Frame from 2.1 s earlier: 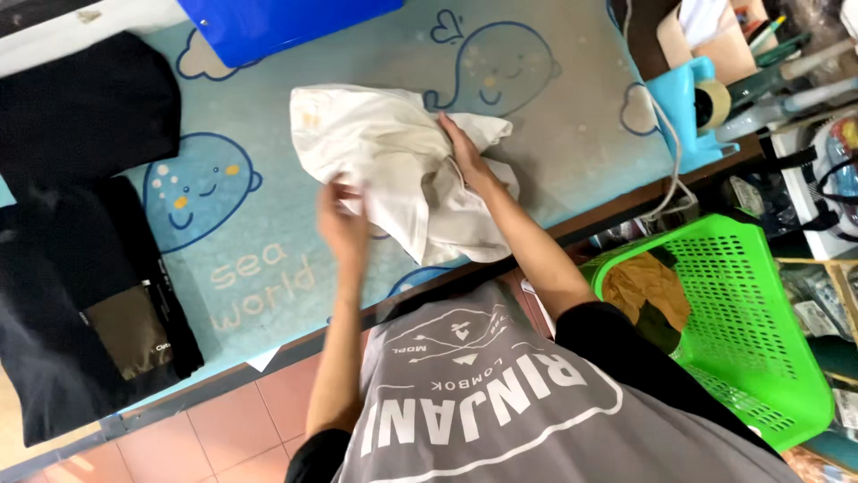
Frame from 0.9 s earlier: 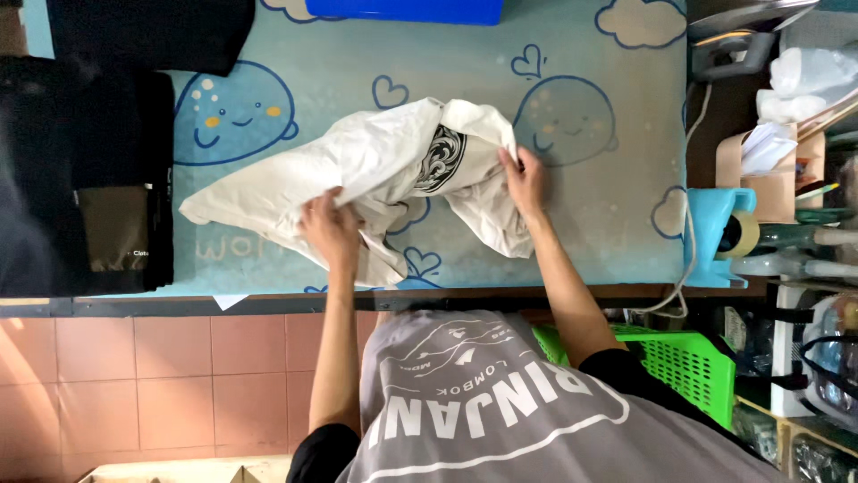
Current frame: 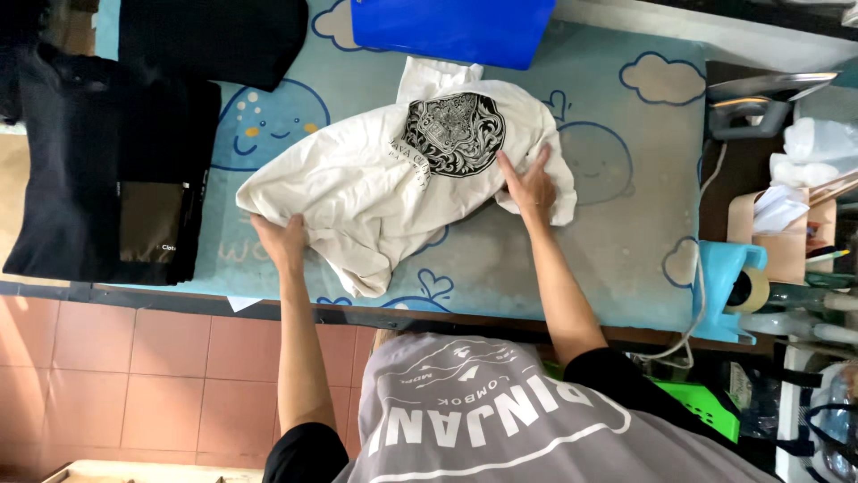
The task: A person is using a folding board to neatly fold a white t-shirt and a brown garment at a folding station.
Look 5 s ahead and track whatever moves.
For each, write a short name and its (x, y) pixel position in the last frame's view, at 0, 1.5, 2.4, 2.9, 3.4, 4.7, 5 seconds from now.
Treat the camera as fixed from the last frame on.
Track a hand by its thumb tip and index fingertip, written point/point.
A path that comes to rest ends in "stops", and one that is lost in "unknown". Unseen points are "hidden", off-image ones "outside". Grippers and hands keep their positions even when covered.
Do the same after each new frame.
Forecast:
white t-shirt with black print: (409, 174) (353, 168) (449, 189) (449, 185) (472, 141) (453, 191) (449, 186)
left hand: (301, 217)/(262, 209) (455, 268)/(447, 271) (367, 219)/(350, 210) (320, 154)/(306, 175) (272, 78)/(263, 54) (314, 213)/(300, 226) (316, 241)/(309, 251)
right hand: (494, 152)/(544, 147) (481, 212)/(477, 210) (605, 192)/(601, 202) (576, 153)/(620, 145) (663, 114)/(662, 115) (587, 275)/(568, 273) (538, 268)/(558, 233)

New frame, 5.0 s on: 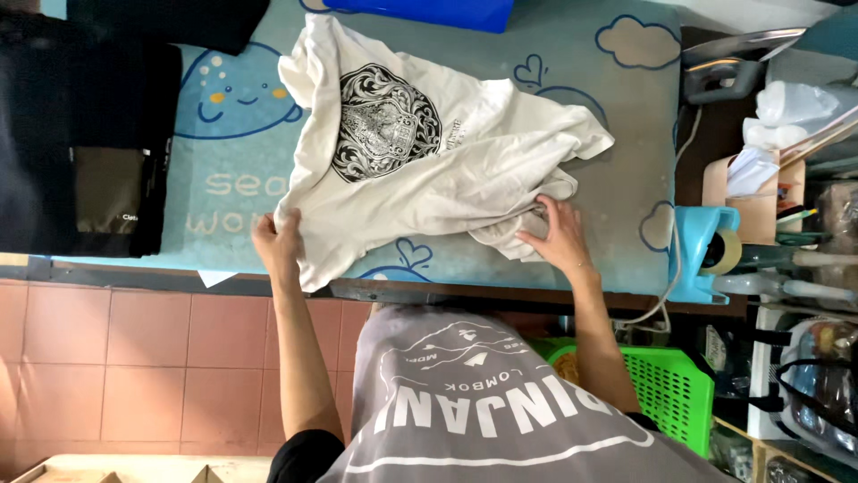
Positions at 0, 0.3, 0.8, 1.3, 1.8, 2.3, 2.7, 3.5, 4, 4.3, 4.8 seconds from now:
white t-shirt with black print: (429, 154) (424, 160) (415, 174) (417, 186) (408, 185) (422, 179) (428, 256) (439, 148) (442, 144) (437, 150) (430, 165)
left hand: (293, 211)/(286, 222) (274, 202)/(255, 206) (236, 210)/(223, 212) (284, 228)/(270, 231) (283, 240)/(265, 230) (324, 201)/(310, 184) (288, 302)/(291, 271) (257, 135)/(259, 123) (305, 202)/(296, 188) (239, 194)/(248, 193) (258, 170)/(258, 187)
right hand: (519, 234)/(538, 198) (519, 227)/(530, 186) (503, 247)/(507, 246) (517, 280)/(519, 270) (542, 246)/(539, 229) (559, 191)/(562, 173) (572, 245)/(556, 239) (578, 148)/(600, 153) (551, 192)/(568, 187) (595, 173)/(612, 173) (601, 194)/(610, 190)

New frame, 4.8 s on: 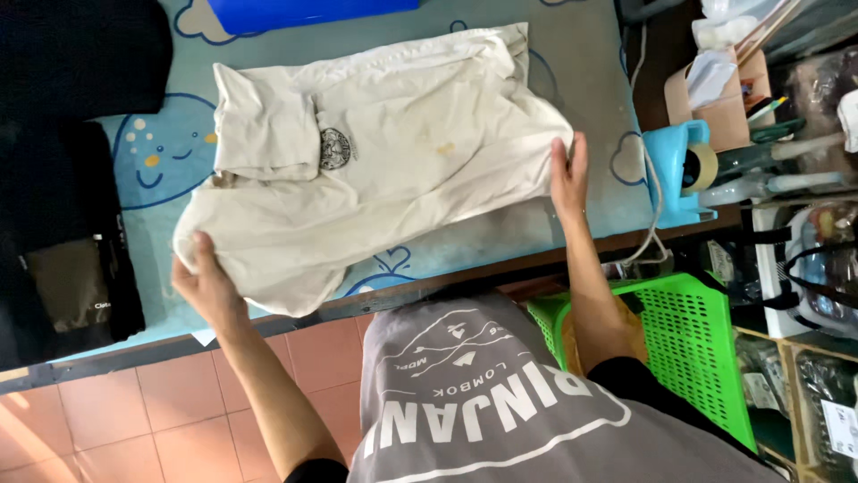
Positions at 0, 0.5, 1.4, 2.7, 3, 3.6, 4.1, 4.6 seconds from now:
white t-shirt with black print: (378, 161) (389, 172) (407, 187) (409, 184) (398, 177) (383, 190) (393, 175) (398, 167)
left hand: (197, 221)/(204, 237) (241, 272)/(230, 280) (292, 231)/(270, 192) (229, 146)/(231, 152) (190, 155)/(193, 155) (350, 74)/(357, 63) (344, 61)/(321, 55) (332, 49)/(322, 44)
right hand: (558, 141)/(567, 133) (531, 200)/(555, 196) (482, 175)/(486, 154) (319, 59)/(321, 66) (308, 52)/(311, 46) (516, 50)/(530, 50) (564, 1)/(563, 25) (534, 8)/(543, 22)

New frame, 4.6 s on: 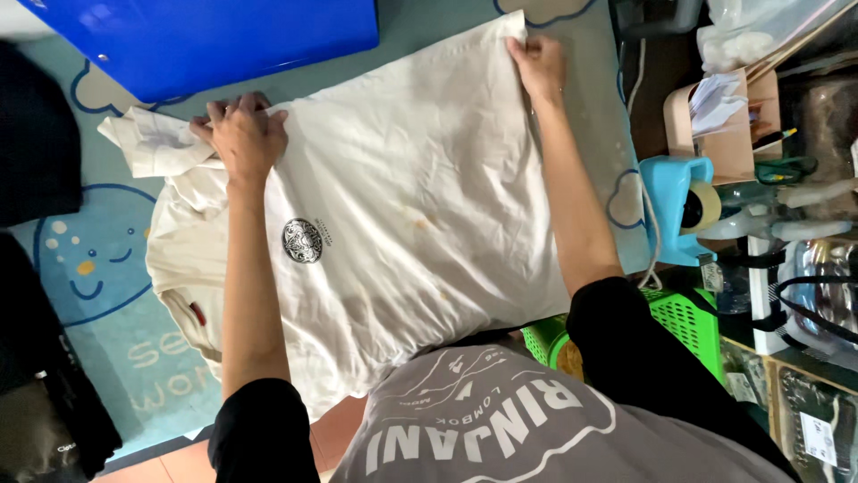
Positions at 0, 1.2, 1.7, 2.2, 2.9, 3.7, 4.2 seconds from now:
white t-shirt with black print: (369, 221) (361, 229) (347, 227) (349, 240) (349, 221) (345, 223) (350, 233)
left hand: (274, 116)/(263, 112) (154, 221)/(142, 224) (126, 192)/(110, 208) (251, 191)/(213, 168) (234, 101)/(227, 98) (453, 272)/(435, 232) (459, 288)/(452, 248)
right hand: (507, 39)/(518, 52) (238, 152)/(212, 108) (203, 112)/(196, 91) (400, 108)/(392, 84) (483, 5)/(480, 6) (516, 145)/(530, 115) (561, 213)/(570, 215)

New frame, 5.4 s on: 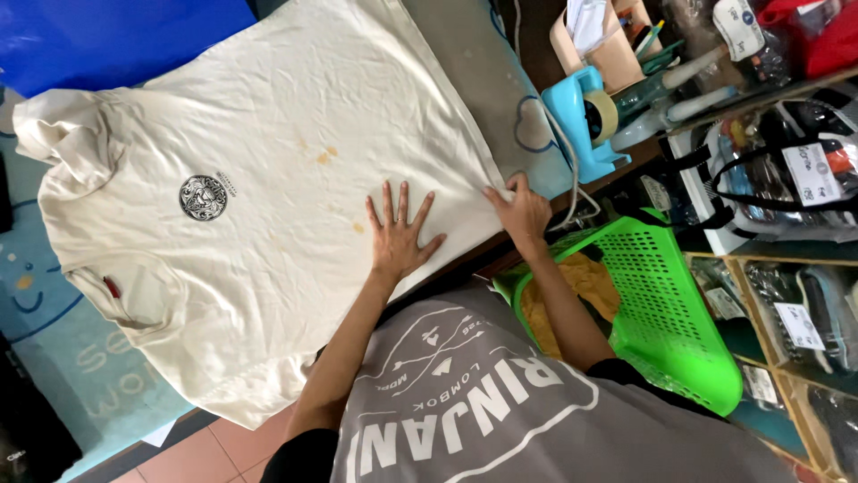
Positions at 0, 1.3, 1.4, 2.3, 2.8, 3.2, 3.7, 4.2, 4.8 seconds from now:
white t-shirt with black print: (275, 199) (281, 205) (283, 207) (269, 217) (278, 211) (270, 218) (273, 214) stops
left hand: (446, 238)/(434, 194) (157, 335)/(115, 351) (156, 347)/(120, 370) (247, 290)/(220, 277) (132, 221)/(81, 213) (351, 250)/(318, 221) (408, 265)/(402, 226) (439, 239)/(437, 202) (343, 242)/(313, 218)
right hand: (483, 191)/(511, 191) (376, 186)/(381, 146) (338, 234)/(326, 197) (232, 238)/(200, 219) (336, 172)/(329, 140) (334, 226)/(322, 195) (504, 198)/(518, 188) (522, 230)/(532, 228) (390, 211)/(374, 183)

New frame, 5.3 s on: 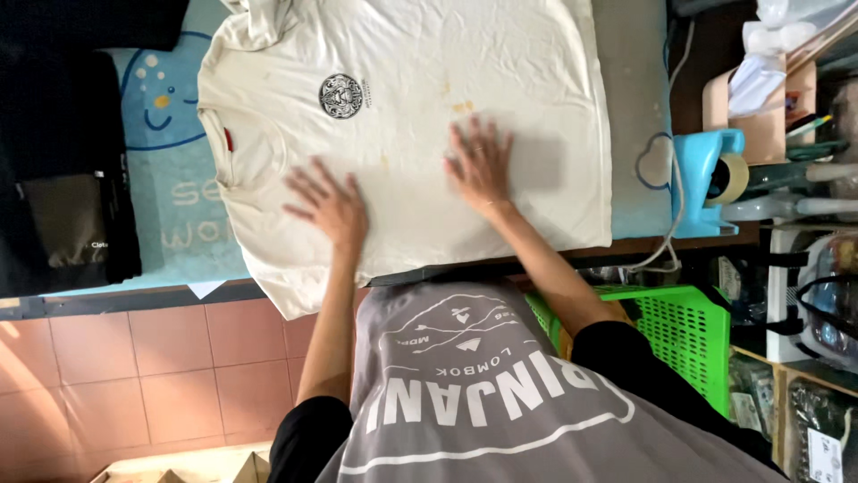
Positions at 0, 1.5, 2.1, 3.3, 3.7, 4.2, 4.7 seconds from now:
white t-shirt with black print: (402, 134) (407, 137) (412, 135) (403, 80) (403, 83) (412, 222) (394, 166)
left hand: (349, 173)/(310, 158) (309, 203)/(275, 183) (264, 258)/(266, 270) (250, 130)/(235, 124) (294, 169)/(255, 127) (256, 330)/(240, 327) (213, 100)/(210, 103)
right hand: (445, 161)/(452, 124) (395, 268)/(377, 229) (487, 234)/(464, 223) (507, 136)/(524, 106) (510, 124)/(518, 94) (543, 262)/(554, 242) (538, 116)/(535, 98)

